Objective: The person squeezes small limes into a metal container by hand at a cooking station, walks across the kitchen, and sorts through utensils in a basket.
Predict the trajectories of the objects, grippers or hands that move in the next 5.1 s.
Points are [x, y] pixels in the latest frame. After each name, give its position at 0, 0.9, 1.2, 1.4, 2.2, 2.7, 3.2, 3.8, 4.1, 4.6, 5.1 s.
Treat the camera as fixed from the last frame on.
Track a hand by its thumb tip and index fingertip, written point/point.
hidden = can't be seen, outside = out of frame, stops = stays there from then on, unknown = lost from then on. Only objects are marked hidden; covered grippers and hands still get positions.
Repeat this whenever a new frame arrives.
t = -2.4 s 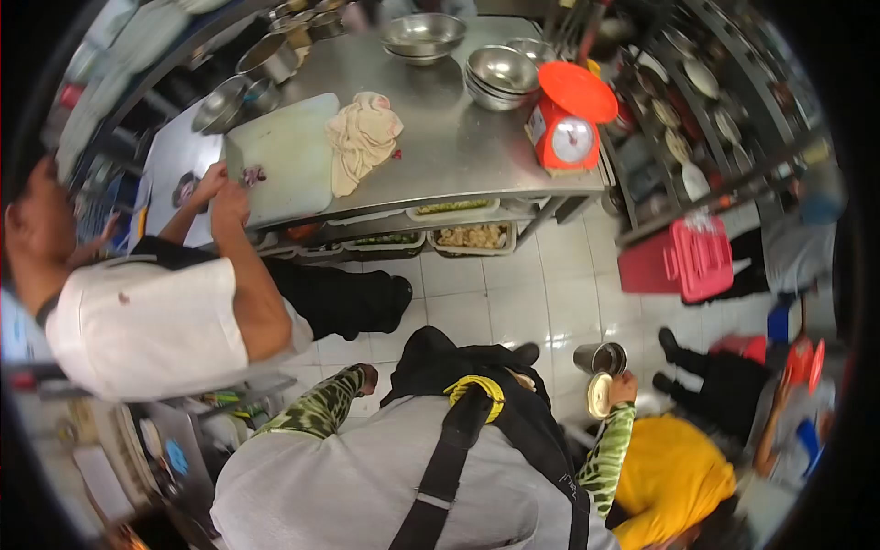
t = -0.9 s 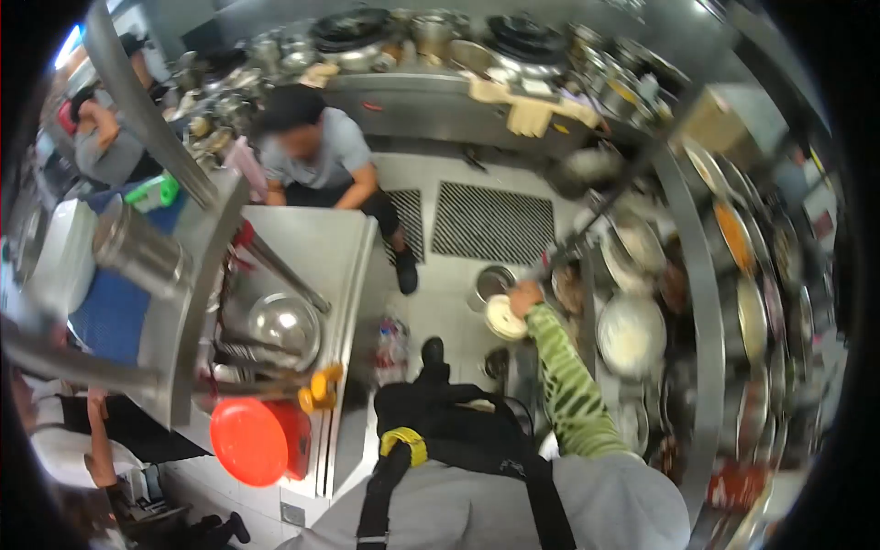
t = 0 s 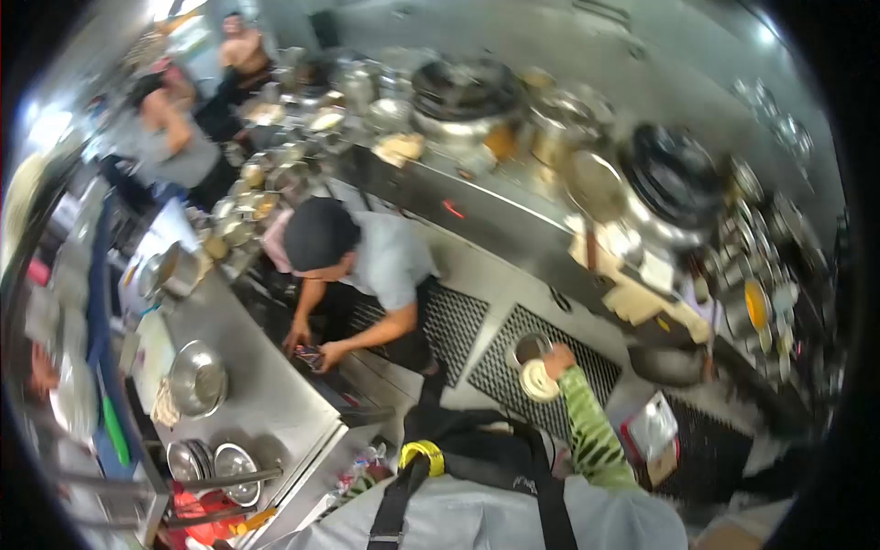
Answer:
cream metal tumbler: [529, 351] [710, 325] [731, 305] [734, 293] [752, 324] [747, 301] [706, 242] [678, 242] stops
round cream tumbler lid: [539, 381] [723, 339] [747, 313] [750, 300] [760, 335] [765, 311] [732, 254] [690, 249] [694, 242] [690, 239] [665, 238]
handful of small green limes: hidden [726, 208] [755, 227] [758, 221] [696, 210] [690, 233] [670, 227] [637, 208] [653, 211] [665, 217] [667, 227]
left hand: [401, 459]/[402, 453] [719, 210]/[725, 208] [749, 228]/[756, 227] [753, 223]/[760, 221] [696, 219]/[702, 211] [693, 241]/[693, 233] [673, 235]/[674, 224] [640, 215]/[642, 204] [657, 218]/[658, 208] [667, 214]/[663, 207] [667, 214]/[662, 213]
right hand: [544, 357]/[549, 361] [728, 314]/[724, 312] [749, 295]/[745, 294] [750, 286]/[745, 285] [767, 321]/[765, 322] [766, 292]/[763, 294] [730, 236]/[728, 239] [694, 239]/[694, 241] [698, 232]/[697, 234] [688, 216]/[689, 227] [675, 213]/[674, 216]

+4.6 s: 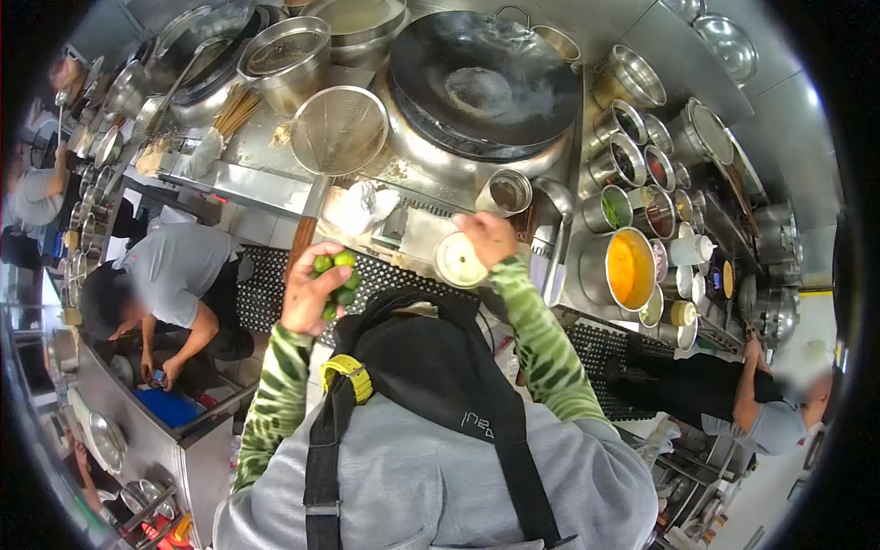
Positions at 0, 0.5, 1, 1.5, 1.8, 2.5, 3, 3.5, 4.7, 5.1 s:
round cream tumbler lid: [461, 260] [427, 249] stops
handful of small green limes: [337, 279] [362, 283] [383, 281] [379, 286] [372, 295] [373, 299] [370, 304] [364, 309] [299, 327] [332, 310]
small green lime: hidden hidden hidden [418, 257] [420, 257] [520, 192] hidden hidden [341, 127] [341, 127]
left hand: [346, 270]/[341, 252] [360, 258]/[359, 246] [392, 258]/[388, 246] [378, 257]/[378, 248] [374, 266]/[377, 257] [377, 276]/[384, 264] [371, 281]/[377, 266] [366, 284]/[373, 270] [295, 295]/[309, 285] [343, 309]/[349, 288]
right hand: [457, 218]/[468, 230] [415, 221]/[421, 221] [406, 267]/[408, 259] [415, 270]/[412, 258] [405, 274]/[401, 254] [505, 201]/[509, 190] [496, 191]/[517, 193] [499, 186]/[512, 190] [301, 311]/[277, 294] [419, 232]/[408, 199]

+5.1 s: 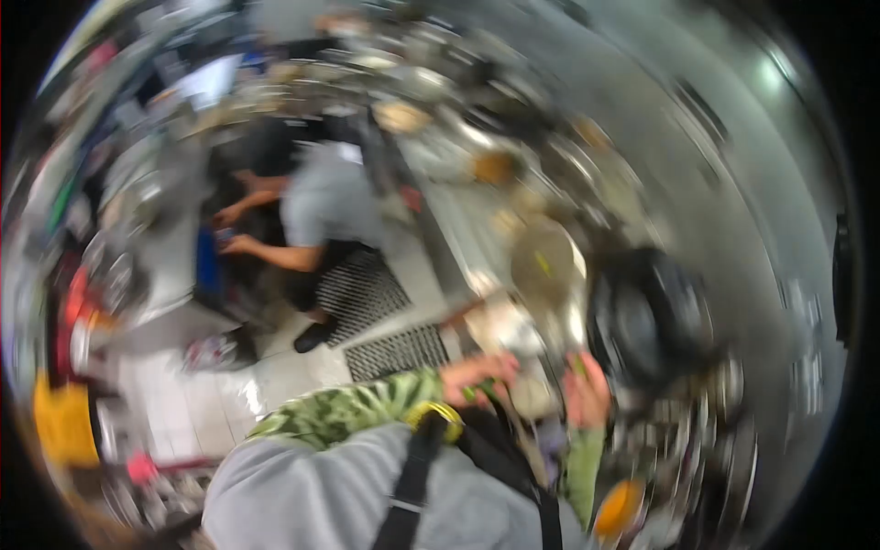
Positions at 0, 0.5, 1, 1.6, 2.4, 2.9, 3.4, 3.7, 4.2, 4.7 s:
handful of small green limes: [491, 372] [519, 383] [527, 380] [525, 379] [501, 390] [499, 389] [499, 389] [514, 379] stops
small green lime: [579, 367] [594, 391] [603, 397] [608, 397] hidden hidden hidden hidden hidden hidden
left hand: [508, 378]/[515, 370] [536, 371]/[539, 369] [543, 369]/[546, 367] [541, 369]/[544, 365] [526, 376]/[531, 373] [525, 378]/[530, 373] [525, 377]/[531, 373] [532, 368]/[537, 364] stops
right hand: [575, 375]/[580, 352] [608, 393]/[607, 380] [610, 399]/[614, 388] [610, 397]/[616, 390] [606, 395]/[604, 390] [602, 402]/[606, 391] [602, 397]/[607, 396] [605, 383]/[609, 393] stops

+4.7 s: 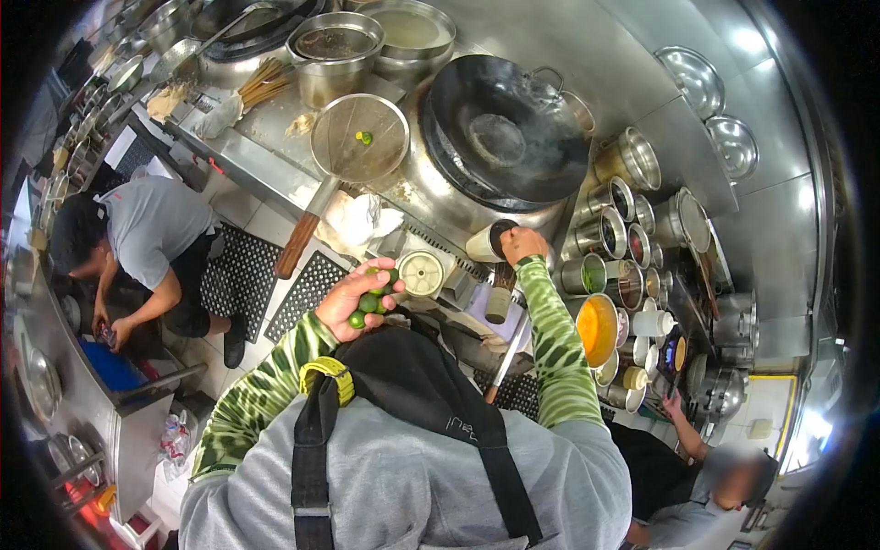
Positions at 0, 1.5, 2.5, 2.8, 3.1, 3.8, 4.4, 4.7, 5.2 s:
handful of small green limes: [371, 300] [383, 281] [385, 284] [383, 287] [367, 295] [362, 308] [368, 288] [371, 287] [384, 287]
small green lime: hidden [397, 285] [517, 239] [512, 238] hidden hidden [363, 147] stops
left hand: [385, 274]/[391, 265] [394, 249]/[406, 248] [398, 259]/[399, 252] [395, 259]/[395, 252] [374, 272]/[377, 262] [373, 280]/[375, 274] [379, 256]/[380, 249] [381, 257]/[389, 248] [395, 258]/[404, 247]
right hand: [505, 231]/[513, 239] [393, 298]/[396, 273] [514, 242]/[518, 231] [508, 240]/[515, 233] [497, 240]/[510, 229] [509, 243]/[518, 246] [429, 164]/[424, 174] [393, 266]/[377, 247] [497, 238]/[480, 226]

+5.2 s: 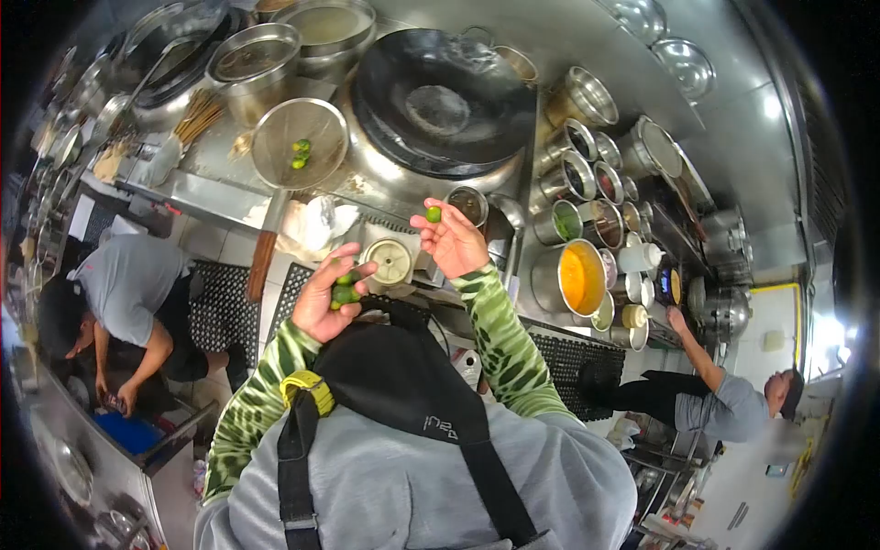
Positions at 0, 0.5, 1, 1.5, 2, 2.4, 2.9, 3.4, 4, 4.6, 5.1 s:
handful of small green limes: [344, 291] [340, 295] [320, 328] [317, 327] [317, 322] [327, 295] [325, 297] [328, 289] [334, 303] [335, 289] [346, 288]
small green lime: [433, 214] [477, 203] hidden hidden hidden hidden hidden hidden [283, 146] stops
small green lime: hidden hidden hidden hidden hidden hidden hidden hidden hidden [408, 213] [459, 203]
left hand: [346, 260]/[355, 246] [345, 265]/[350, 252] [314, 301]/[323, 285] [311, 300]/[320, 284] [315, 292]/[322, 274] [328, 265]/[335, 252] [326, 266]/[332, 254] [322, 257]/[333, 257] [328, 258]/[344, 268] [335, 254]/[335, 258] [346, 254]/[346, 256]
right hand: [449, 212]/[429, 203] [476, 207]/[473, 198] [464, 220]/[468, 216] [462, 219]/[464, 211] [462, 215]/[471, 208] [457, 199]/[473, 205] [468, 193]/[477, 200] [338, 182]/[345, 169] [337, 281]/[335, 265] [425, 215]/[406, 202] [465, 210]/[458, 195]

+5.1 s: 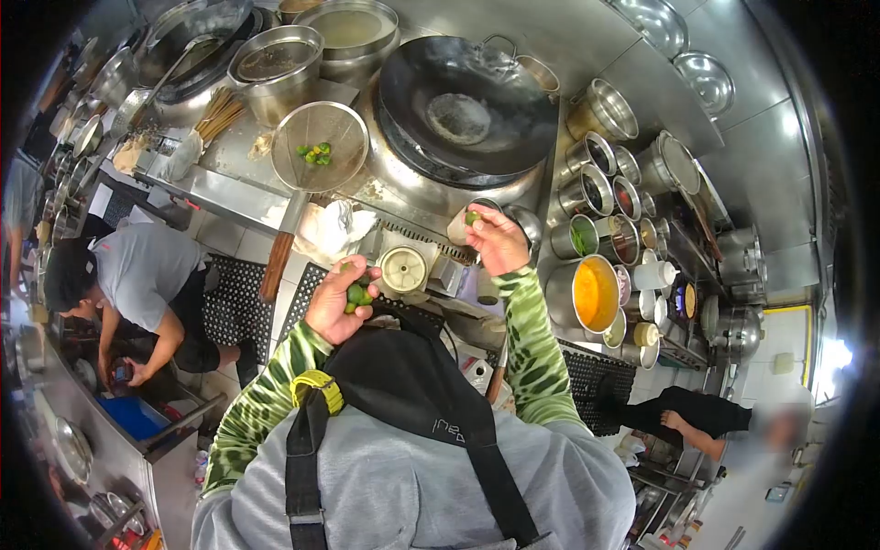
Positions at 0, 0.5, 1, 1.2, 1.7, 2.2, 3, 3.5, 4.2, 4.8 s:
handful of small green limes: [357, 294] [349, 300] [341, 302] [344, 299] [364, 292] [366, 287] [346, 274] [357, 289] [345, 295] [338, 299]
small green lime: [472, 217] [489, 218] [485, 219] hidden hidden hidden [287, 151] stops
small green lime: hidden hidden hidden hidden hidden hidden hidden [432, 239] [485, 212] hidden
left hand: [360, 262]/[359, 263] [351, 269]/[348, 273] [343, 270]/[344, 269] [346, 267]/[345, 269] [364, 257]/[369, 259] [366, 255]/[368, 256] [337, 247]/[351, 252] [355, 257]/[361, 261] [341, 263]/[347, 270] [332, 266]/[338, 271]
right hand: [478, 223]/[473, 207] [488, 221]/[488, 210] [481, 220]/[489, 215] [480, 213]/[494, 214] [488, 204]/[494, 213] [490, 206]/[496, 215] [342, 288]/[339, 268] [444, 237]/[429, 229] [479, 217]/[491, 212] [474, 209]/[495, 215]

